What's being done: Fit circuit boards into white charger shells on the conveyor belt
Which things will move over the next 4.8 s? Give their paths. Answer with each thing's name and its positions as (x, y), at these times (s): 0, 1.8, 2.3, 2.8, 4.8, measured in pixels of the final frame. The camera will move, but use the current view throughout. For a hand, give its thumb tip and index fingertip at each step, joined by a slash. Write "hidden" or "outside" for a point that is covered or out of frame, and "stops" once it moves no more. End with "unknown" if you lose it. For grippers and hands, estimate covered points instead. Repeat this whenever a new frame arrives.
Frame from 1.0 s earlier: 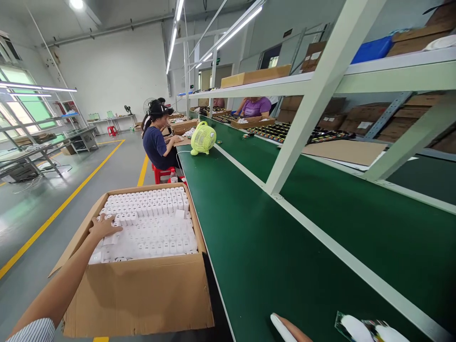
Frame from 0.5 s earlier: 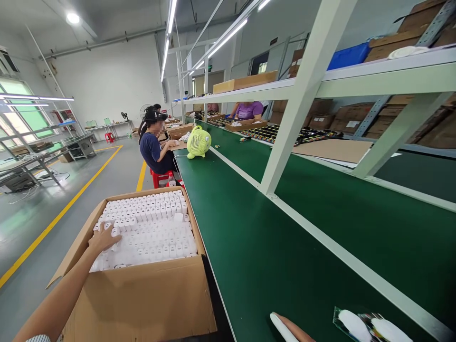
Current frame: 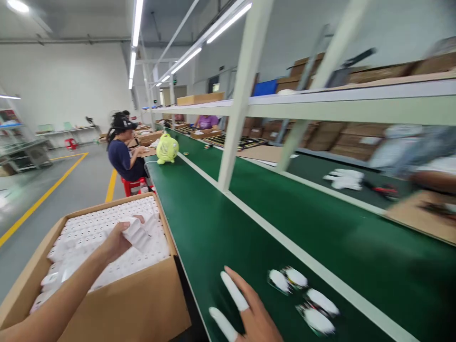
first bunch of white charger shells: (138, 234) (227, 230) stops
left hand: (132, 219)/(142, 223) (62, 242)/(55, 243) (67, 248)/(64, 242) (66, 261)/(62, 259) unknown

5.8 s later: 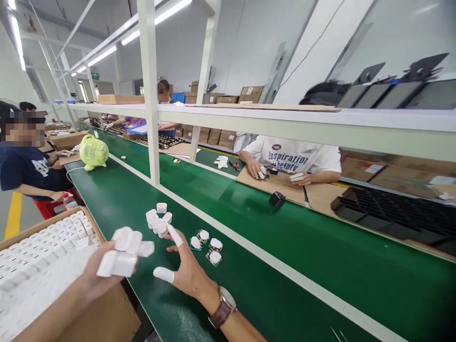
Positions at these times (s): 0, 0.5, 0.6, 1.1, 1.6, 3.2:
second bunch of white charger shells: hidden (165, 247) (162, 245) (129, 226) (151, 221) (167, 233)
right hand: (157, 269)/(169, 226) (168, 238)/(169, 224) (167, 233)/(167, 224) (181, 214)/(180, 211) (158, 224)/(159, 209) (180, 233)/(178, 233)

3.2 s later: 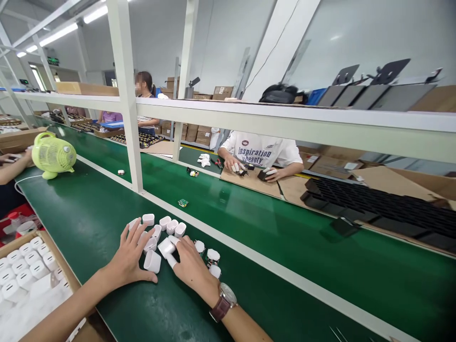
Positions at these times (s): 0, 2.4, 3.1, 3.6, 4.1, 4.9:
white charger shell: hidden (252, 319) (251, 310) (251, 305) (257, 314) (258, 316)
circuit board with white cap: hidden (274, 319) (275, 316) (276, 314) (291, 325) (285, 329)
left hand: (156, 278)/(154, 229) (243, 331)/(262, 311) outside (249, 317)/(253, 291) (247, 322)/(261, 290) (255, 326)/(263, 295)
right hand: (173, 251)/(170, 250) (273, 338)/(270, 320) unknown

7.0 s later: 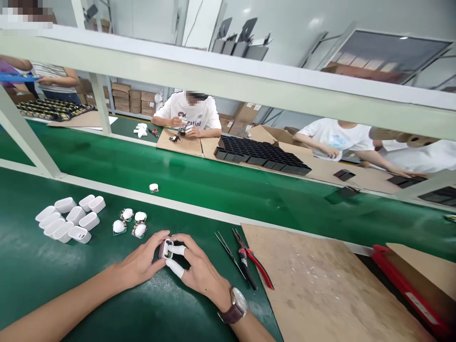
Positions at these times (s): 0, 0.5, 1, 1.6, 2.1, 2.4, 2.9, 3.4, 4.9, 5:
white charger shell: (165, 249) (167, 251) (169, 253) (172, 250) (167, 247) (167, 245) (169, 247) (182, 248) (171, 187) (171, 187)
white charger shell: (89, 221) (89, 221) (89, 221) (89, 221) (89, 221) (89, 221) (89, 221) (89, 221) (153, 250) (154, 252)
circuit board with white cap: (154, 188) (165, 188) (171, 207) (157, 227) (155, 227) (155, 227) (155, 227) (155, 227) (175, 231) (176, 233)
left hand: (164, 259)/(169, 232) (164, 198)/(169, 185) (176, 214)/(177, 202) (156, 237)/(162, 235) (154, 261)/(163, 238) (160, 262)/(161, 244) (159, 264)/(164, 251) (164, 251)/(167, 254) (163, 249)/(155, 252) (164, 258)/(156, 251)
right hand: (170, 261)/(165, 247) (167, 261)/(160, 246) (167, 264)/(157, 251) (170, 261)/(164, 243) (173, 262)/(167, 247) (170, 264)/(161, 250) (185, 245)/(180, 236) (182, 245)/(174, 237) (171, 243)/(171, 225) (175, 245)/(173, 226)

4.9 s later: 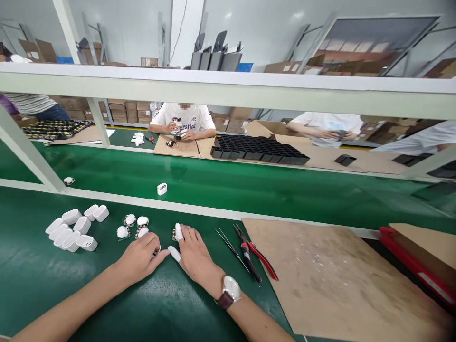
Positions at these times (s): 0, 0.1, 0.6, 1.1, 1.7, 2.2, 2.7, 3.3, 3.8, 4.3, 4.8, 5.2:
white charger shell: (155, 252) (155, 254) (156, 251) (154, 247) (158, 247) (163, 245) (135, 183) (174, 187) stops
white charger shell: (87, 243) (87, 243) (87, 243) (87, 243) (87, 243) (87, 243) (87, 243) (87, 243) (87, 243) (135, 252) (165, 266) (166, 266)
circuit board with white cap: (176, 234) (177, 236) (176, 241) (167, 253) (164, 255) hidden hidden hidden hidden hidden hidden hidden
circuit board with white cap: (142, 233) (142, 233) (142, 233) (142, 233) (142, 233) (142, 233) (142, 233) (175, 237) (179, 237) stops
circuit board with white cap: (69, 181) (69, 181) (69, 181) (69, 181) (69, 181) (69, 181) (112, 209) (150, 234) (157, 229) stops
left hand: (165, 251)/(158, 254) (167, 259)/(159, 254) (158, 264)/(162, 237) (160, 262)/(163, 236) (162, 268)/(163, 240) (164, 259)/(165, 265) (135, 189)/(133, 183) (146, 237)/(156, 235) (109, 238)/(104, 230) (135, 258)/(137, 259) (163, 284)/(173, 253) (154, 261)/(176, 258)
right hand: (174, 246)/(172, 228) (177, 247)/(174, 229) (183, 244)/(176, 232) (175, 261)/(167, 245) (167, 269)/(159, 252) (184, 242)/(179, 232) (182, 244)/(178, 233) (181, 243)/(172, 232) (183, 246)/(176, 233) (185, 242)/(175, 231) (188, 245)/(184, 233) (190, 246)/(184, 231)

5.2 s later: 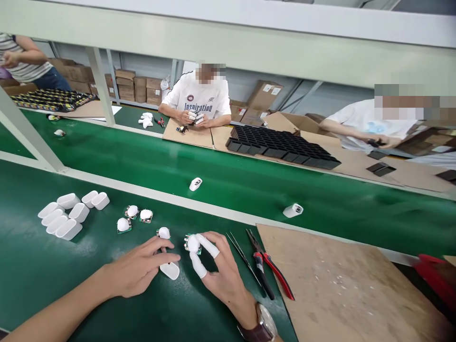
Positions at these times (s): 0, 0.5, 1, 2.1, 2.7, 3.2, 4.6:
white charger shell: (170, 270) (173, 269) (168, 254) (171, 256) (163, 198) (142, 178) (142, 178)
white charger shell: (90, 199) (90, 199) (90, 199) (90, 199) (90, 199) hidden (164, 252)
circuit board with white cap: (192, 244) (193, 244) (180, 259) (174, 258) hidden hidden hidden
circuit board with white cap: (163, 234) (163, 234) (163, 234) (163, 234) (163, 234) (163, 234) (173, 260)
left hand: (156, 262)/(181, 262) (172, 279)/(170, 276) (166, 261)/(175, 241) (164, 267)/(173, 246) (158, 202)/(158, 204) (110, 204)/(98, 202) (161, 258)/(168, 232)
right hand: (198, 250)/(195, 236) (199, 251)/(196, 239) (188, 268)/(183, 255) (175, 266)/(174, 247) (194, 244)/(188, 234) (164, 236)/(164, 217) (183, 262)/(179, 250)

